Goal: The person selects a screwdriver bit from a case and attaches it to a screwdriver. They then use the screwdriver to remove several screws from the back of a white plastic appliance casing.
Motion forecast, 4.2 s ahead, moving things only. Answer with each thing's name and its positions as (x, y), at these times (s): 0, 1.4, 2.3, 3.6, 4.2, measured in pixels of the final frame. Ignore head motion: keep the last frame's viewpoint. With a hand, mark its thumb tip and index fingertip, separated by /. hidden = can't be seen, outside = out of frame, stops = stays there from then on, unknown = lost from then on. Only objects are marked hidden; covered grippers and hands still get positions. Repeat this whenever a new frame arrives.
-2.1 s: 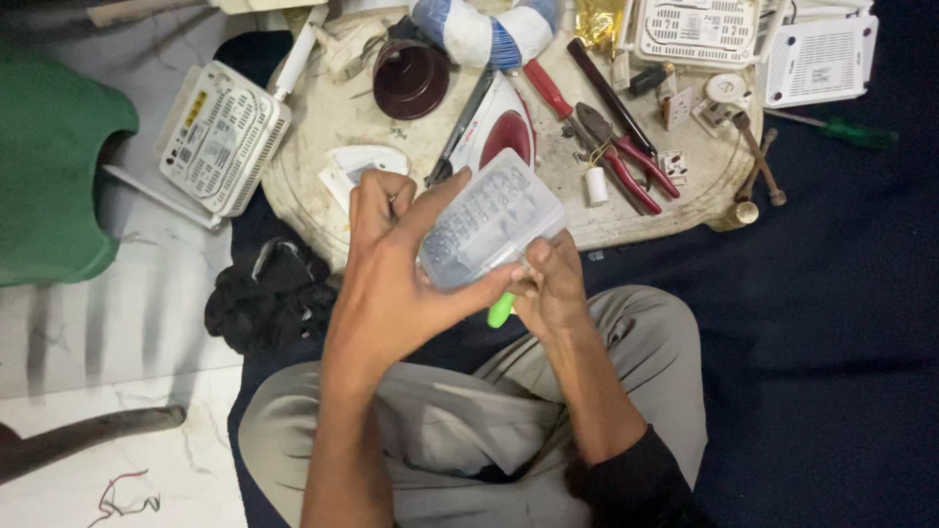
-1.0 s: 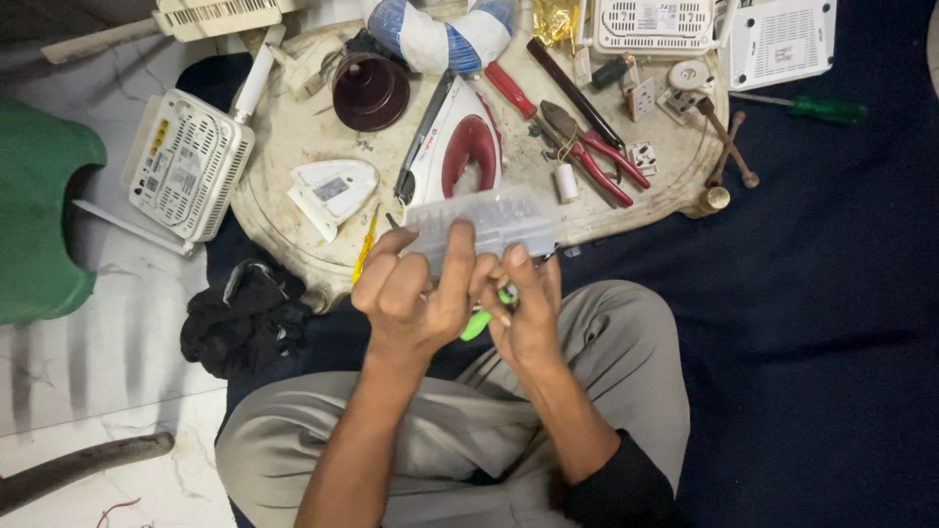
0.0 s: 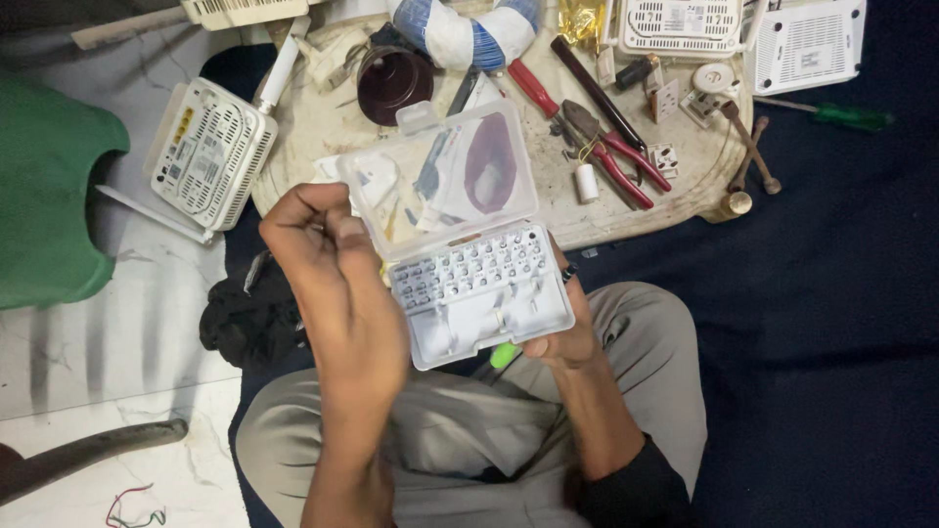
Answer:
green-handled precision screwdriver: (514, 346) (529, 324) (536, 318) stops
small metal screwdriver bit: hidden (490, 237) (501, 251) (514, 244) hidden
left hand: (345, 232)/(332, 200) (476, 258)/(464, 236) (487, 261)/(461, 222) (489, 271)/(500, 235) (487, 274)/(496, 237)
right hand: (526, 348)/(501, 219) (521, 350)/(518, 222) (511, 354)/(515, 232) (494, 360)/(505, 230) (495, 356)/(506, 230)

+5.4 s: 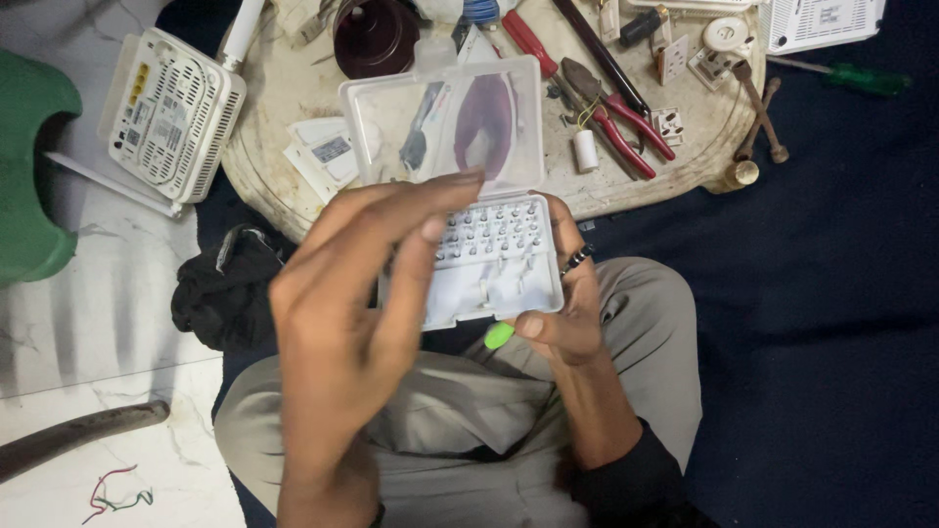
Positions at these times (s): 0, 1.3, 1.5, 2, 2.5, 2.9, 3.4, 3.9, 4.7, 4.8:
clear plastic screwdriver bit case: (472, 249) (500, 260) (497, 261) (490, 254) (488, 255) (483, 256) (480, 261) stops
green-handled precision screwdriver: (525, 311) (540, 327) (541, 328) (540, 321) stops
left hand: (433, 223)/(456, 188) (391, 225)/(419, 200) (424, 221)/(445, 196) (506, 259)/(513, 222) (482, 237)/(505, 213) (422, 224)/(484, 200) (391, 225)/(477, 213) (377, 222)/(465, 225) (456, 244)/(474, 219) (482, 251)/(485, 222)
right hand: (522, 315)/(519, 187) (563, 347)/(553, 192) (550, 358)/(553, 194) (534, 349)/(547, 212) (526, 345)/(541, 215) (525, 344)/(541, 212) (524, 340)/(543, 217) (528, 342)/(547, 216) (526, 353)/(546, 222) (520, 353)/(542, 222)

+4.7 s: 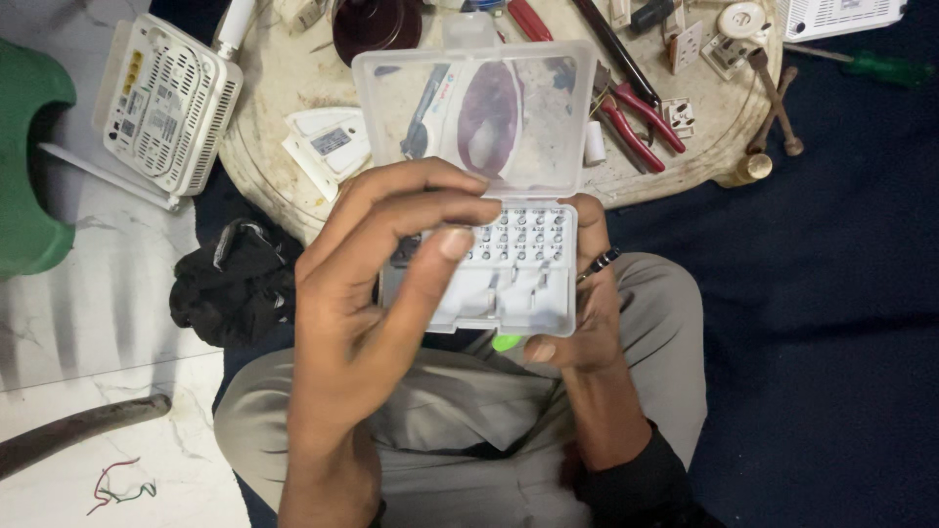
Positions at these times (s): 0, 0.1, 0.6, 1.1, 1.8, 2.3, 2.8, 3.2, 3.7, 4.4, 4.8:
clear plastic screwdriver bit case: (481, 255) (482, 258) (477, 261) (471, 256) (463, 249) (454, 242) (447, 251) (442, 259) (447, 258) (448, 238) (422, 226)
green-handled precision screwdriver: (536, 321) (536, 317) (555, 300) (545, 300) (539, 295) (541, 295) (541, 297) (540, 294) (541, 293) (510, 305) (502, 282)
small metal screwdriver bit: (540, 220) (540, 220) hidden hidden hidden (497, 260) (495, 256) (487, 244) (477, 229) (460, 200) hidden
left hand: (455, 240)/(475, 213) (483, 247)/(486, 216) (495, 267)/(500, 231) (496, 264)/(496, 226) (497, 250)/(462, 240) (494, 254)/(465, 245) (501, 258)/(463, 245) (500, 257)/(432, 229) (468, 244)/(430, 202) (446, 214)/(435, 196) (411, 198)/(407, 184)
right hand: (527, 350)/(551, 213) (522, 351)/(547, 211) (504, 356)/(532, 227) (493, 352)/(527, 215) (488, 343)/(516, 201) (493, 348)/(518, 202) (496, 345)/(520, 204) (496, 347)/(519, 208) (493, 343)/(515, 206) (493, 310)/(512, 183) (493, 257)/(501, 155)

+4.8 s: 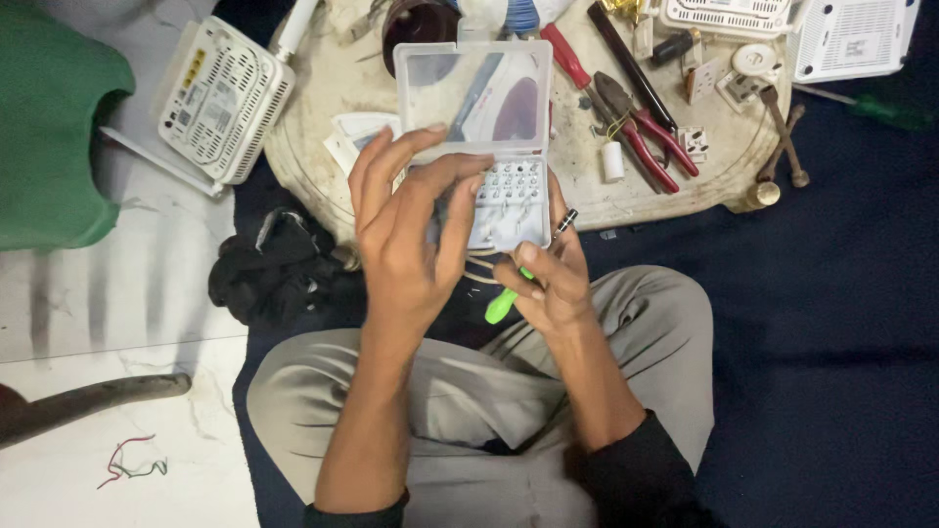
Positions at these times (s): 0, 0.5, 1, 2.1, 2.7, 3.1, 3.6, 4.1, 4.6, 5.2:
clear plastic screwdriver bit case: (487, 194) (443, 188) (401, 204) (385, 194) stops
green-handled precision screwdriver: (528, 273) (513, 273) (470, 279) (469, 262) (503, 268) (513, 269) (550, 263) (534, 244) (556, 219) (429, 158)
small metal screwdriver bit: hidden hidden hidden (429, 186) (457, 227) (475, 224) (498, 220) (522, 215) (599, 140) (458, 96)
left hand: (466, 182)/(466, 168) (434, 171)/(430, 157) (379, 179)/(377, 177) (413, 189)/(414, 176) (443, 232)/(443, 212) (453, 240)/(453, 218) (504, 222)/(509, 203) (507, 232)/(514, 196) (521, 254)/(507, 174) (417, 188)/(423, 186)
right hand: (524, 246)/(532, 161) (470, 216)/(490, 148) (419, 223)/(434, 176) (444, 228)/(414, 208) (467, 265)/(450, 227) (476, 265)/(462, 224) (513, 242)/(487, 214) (519, 236)/(497, 233) (581, 176)/(560, 151) (499, 202)/(496, 182)

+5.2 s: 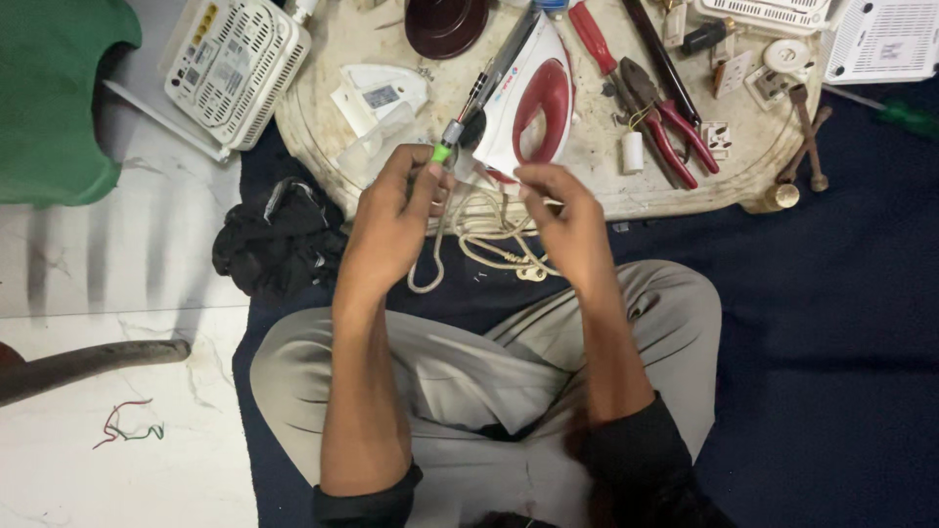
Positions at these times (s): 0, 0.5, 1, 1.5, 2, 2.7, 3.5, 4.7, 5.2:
clear plastic screwdriver bit case: (389, 164) (389, 164) (379, 172) (389, 183) (382, 179) (362, 169) (346, 186) stops
green-handled precision screwdriver: (450, 136) (394, 120) (356, 129) (347, 128) (342, 126) (339, 128) (358, 141) (491, 169) (514, 168)
white plastic appliance casing: (379, 97) (379, 97) (379, 97) (379, 97) (379, 97) (379, 97) (392, 97) (598, 51) (591, 49)
small metal screwdriver bit: (486, 72) (426, 39) (371, 50) (358, 49) (349, 49) (341, 48) (366, 68) (565, 106) (579, 97)
left hand: (436, 167)/(442, 165) (383, 157)/(388, 148) (348, 163)/(349, 153) (342, 164)/(340, 151) (339, 164)/(337, 154) (335, 159)/(333, 152) (353, 174)/(348, 162) (471, 201)/(463, 174) (498, 208)/(481, 181)
right hand: (518, 187)/(516, 166) (449, 194)/(443, 171) (411, 126)/(416, 74) (411, 220)/(398, 170) (414, 189)/(387, 153) (391, 191)/(361, 163) (390, 128)/(404, 95) (602, 115)/(600, 85) (627, 103)/(619, 102)

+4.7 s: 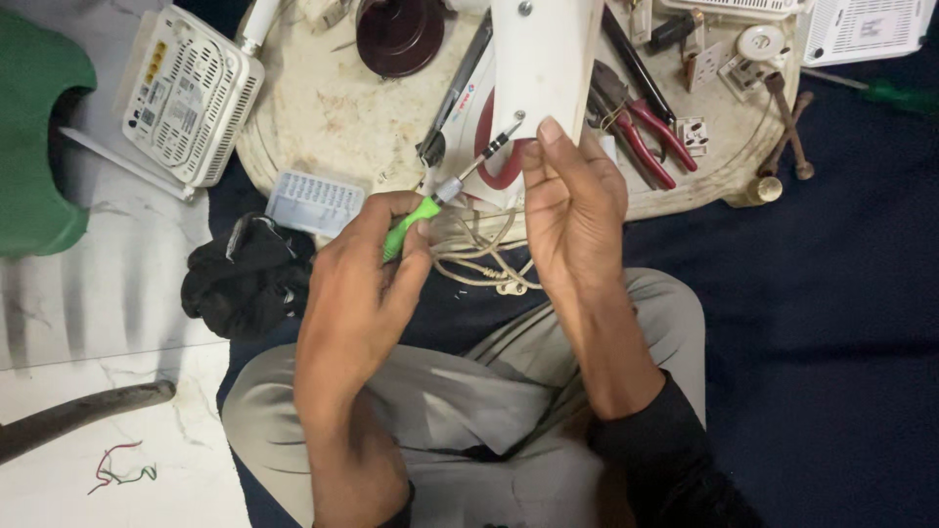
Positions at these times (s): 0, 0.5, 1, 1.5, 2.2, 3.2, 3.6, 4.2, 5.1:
green-handled precision screwdriver: (445, 194) (467, 193) (457, 193) (460, 197) (464, 196) (470, 206) stops
white plastic appliance casing: (546, 66) (539, 64) (551, 66) (549, 54) (554, 45) (573, 45) (584, 47) (586, 48) (559, 56)
small metal screwdriver bit: (515, 126) (527, 117) (526, 111) (536, 115) (541, 116) (553, 121) (556, 122) (548, 119) (530, 122)
left hand: (426, 228)/(417, 200) (453, 234)/(434, 208) (439, 239)/(426, 208) (444, 240)/(429, 196) (444, 237)/(433, 202) (448, 248)/(437, 213) (450, 253)/(439, 221) (446, 251)/(438, 201) (463, 243)/(439, 231)
right hand: (555, 131)/(553, 98) (579, 118)/(572, 115) (598, 123)/(575, 99) (597, 121)/(581, 105) (605, 137)/(584, 113) (619, 132)/(595, 116) (616, 145)/(606, 128) (598, 152)/(605, 113) (625, 131)/(579, 102)

